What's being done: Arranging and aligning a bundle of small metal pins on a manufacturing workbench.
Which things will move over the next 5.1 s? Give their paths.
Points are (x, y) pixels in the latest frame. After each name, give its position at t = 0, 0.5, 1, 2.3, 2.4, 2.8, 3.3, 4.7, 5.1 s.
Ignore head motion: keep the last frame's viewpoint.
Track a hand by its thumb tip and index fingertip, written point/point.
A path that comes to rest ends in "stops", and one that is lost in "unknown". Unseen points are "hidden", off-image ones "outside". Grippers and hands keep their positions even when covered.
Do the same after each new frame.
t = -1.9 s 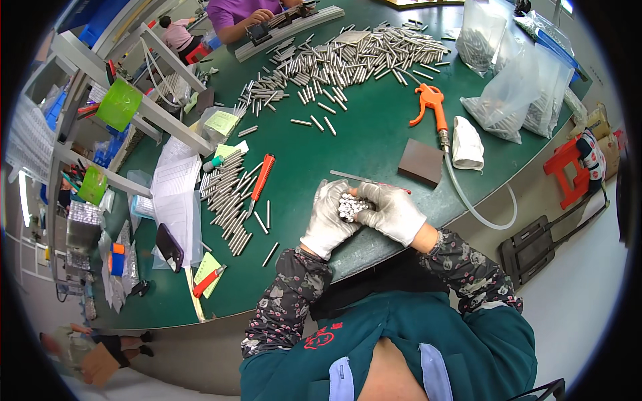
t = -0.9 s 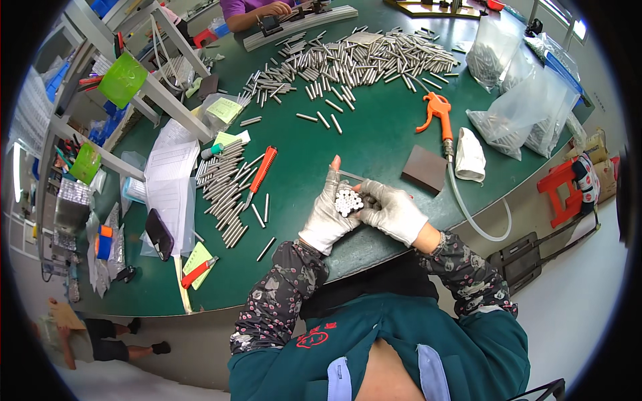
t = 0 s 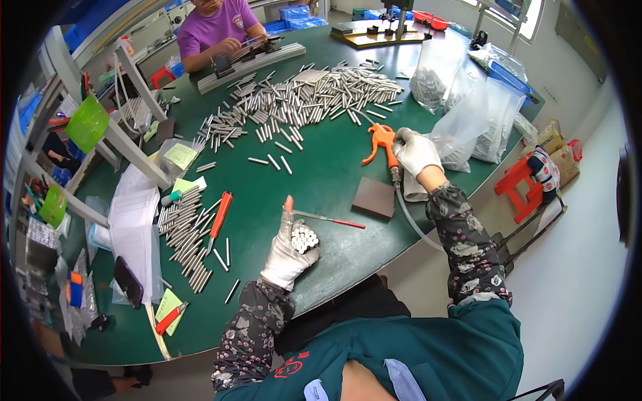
orange air blow gun: (384, 139) (385, 120) (410, 211) (366, 285) (365, 288) (383, 260) (400, 238) (395, 234) (410, 243)
left hand: (316, 254)/(284, 197) (319, 253)/(288, 197) (321, 256)/(298, 200) (322, 255)/(309, 200) (322, 256)/(310, 201) (322, 255)/(307, 200) (323, 252)/(321, 226) stops
right hand: (391, 145)/(393, 136) (390, 142)/(397, 142) (425, 238)/(396, 210) (393, 283)/(374, 259) (390, 287)/(370, 262) (403, 273)/(386, 247) (430, 252)/(423, 230) (421, 248)/(418, 229) (435, 259)/(429, 238)

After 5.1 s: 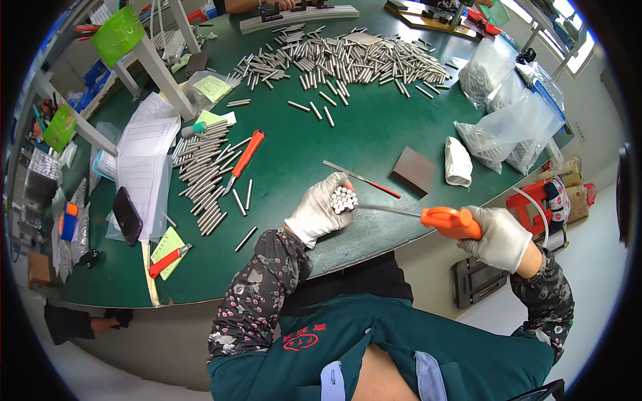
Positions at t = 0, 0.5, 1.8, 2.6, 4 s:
orange air blow gun: (449, 222) (446, 219) (430, 204) (444, 216) (471, 118)
left hand: (354, 214)/(351, 191) (351, 216)/(349, 191) (352, 218)/(348, 164) (350, 215)/(350, 165) (345, 220)/(346, 174)
right hand: (463, 246)/(460, 223) (461, 236)/(461, 218) (451, 224)/(446, 204) (460, 235)/(460, 214) (462, 138)/(465, 130)

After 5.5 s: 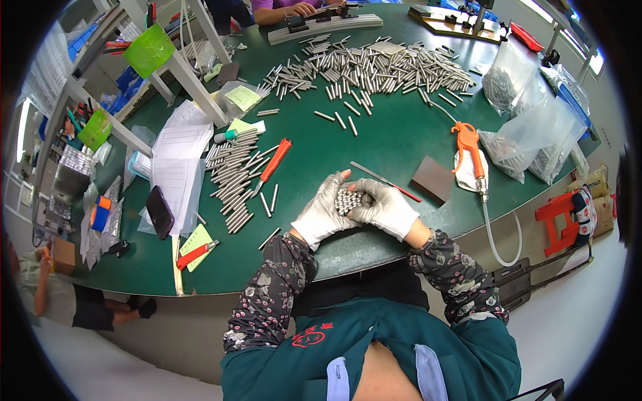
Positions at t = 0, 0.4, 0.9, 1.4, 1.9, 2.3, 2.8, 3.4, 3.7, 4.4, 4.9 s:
brown sanding block: (432, 179) (432, 179) (432, 179) (432, 179) (432, 179) (432, 179) (432, 179) (427, 174) (369, 210) (388, 179) (387, 180)
left hand: (362, 227)/(347, 174) (358, 236)/(346, 171) (360, 235)/(339, 164) (365, 232)/(342, 163) (364, 229)/(344, 163) (364, 230)/(348, 165) (360, 227)/(346, 165) (357, 224)/(351, 166) stops
right hand: (349, 214)/(347, 192) (352, 220)/(351, 198) (354, 221)/(351, 197) (355, 225)/(354, 199) (356, 225)/(354, 199) (362, 221)/(355, 199) (362, 221)/(357, 197) (426, 192)/(433, 160) (378, 231)/(370, 194) (392, 205)/(385, 172) (389, 203)/(383, 172)

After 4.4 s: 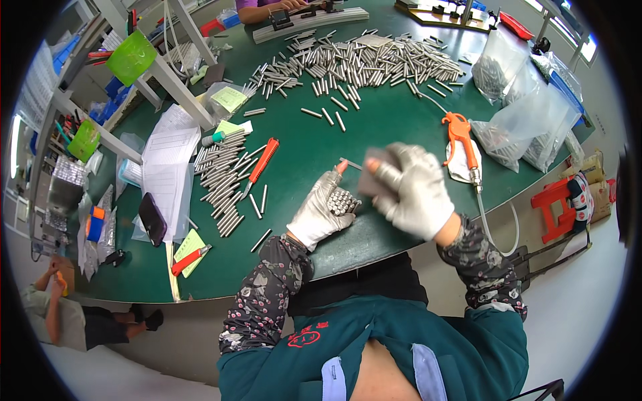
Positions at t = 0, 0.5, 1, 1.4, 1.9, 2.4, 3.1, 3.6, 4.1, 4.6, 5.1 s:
brown sanding block: (378, 173) (377, 174) (366, 187) (416, 156) (422, 158) stops
left hand: (350, 216)/(340, 162) (357, 218)/(344, 161) (355, 222)/(348, 170) (350, 219)/(342, 162) (368, 228)/(341, 157) (365, 231)/(337, 157) (363, 219)/(352, 163) (364, 217)/(367, 192) (363, 218)/(349, 162) (360, 226)/(357, 189) (358, 218)/(353, 182)
right hand: (384, 199)/(375, 166) (381, 197)/(373, 166) (377, 204)/(365, 172) (416, 169)/(419, 141) (355, 221)/(353, 190) (349, 221)/(349, 191) (347, 207)/(343, 196) (348, 205)/(345, 199) (350, 197)/(348, 186) (382, 185)/(386, 181) (361, 204)/(360, 197)

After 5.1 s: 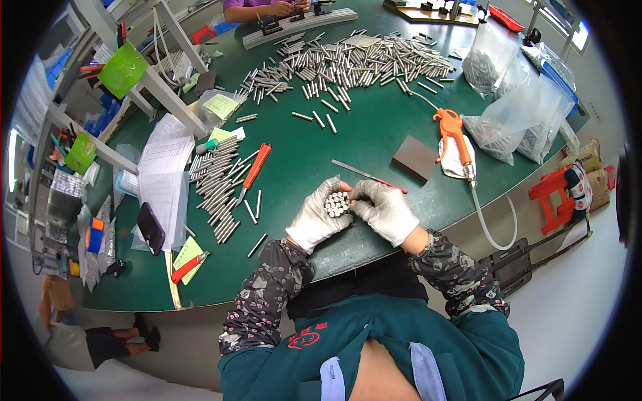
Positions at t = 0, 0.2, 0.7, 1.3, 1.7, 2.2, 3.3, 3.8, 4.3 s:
bundle of small metal pins: (338, 204) (339, 204) (338, 204) (336, 204) (334, 205) (333, 206) (325, 211) stops
brown sanding block: (414, 158) (414, 158) (411, 151) (392, 163) (364, 207) (359, 203) (414, 165) stops
left hand: (353, 220)/(346, 184) (352, 219)/(344, 187) (351, 220)/(345, 188) (349, 218)/(343, 188) (350, 218)/(343, 191) (352, 220)/(344, 188) (342, 229)/(314, 171) stops
right hand: (355, 207)/(354, 199) (371, 193)/(371, 180) (406, 176)/(413, 137) (387, 194)/(383, 150) (377, 217)/(369, 177) (375, 209)/(367, 173) (332, 225)/(330, 201) (332, 222)/(332, 200) (335, 226)/(336, 205)

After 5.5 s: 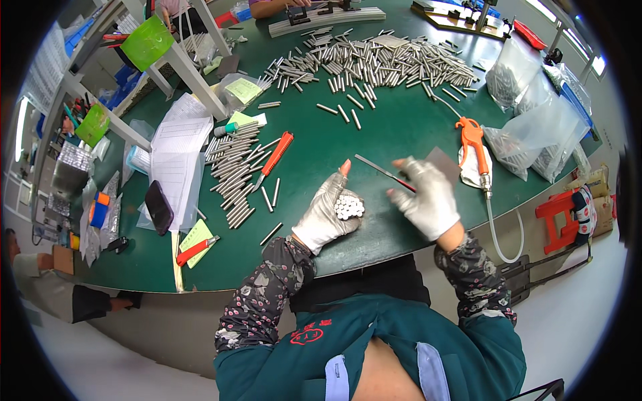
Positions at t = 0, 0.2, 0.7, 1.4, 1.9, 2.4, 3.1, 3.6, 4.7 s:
brown sanding block: (442, 164) (431, 167) (365, 178) (358, 191) (368, 173) (379, 163) (431, 163) stops
left hand: (358, 225)/(345, 162) (355, 224)/(342, 161) (360, 215)/(340, 157) (359, 214)/(341, 157) (360, 221)/(341, 162) (361, 219)/(339, 157) (373, 228)/(347, 158) (359, 229)/(343, 164) (367, 237)/(344, 161)
right hand: (393, 192)/(401, 163) (429, 182)/(440, 144) (372, 201)/(365, 168) (366, 216)/(356, 185) (373, 197)/(365, 168) (379, 188)/(373, 162) (360, 223)/(358, 191) (359, 223)/(355, 194) (360, 228)/(357, 198)

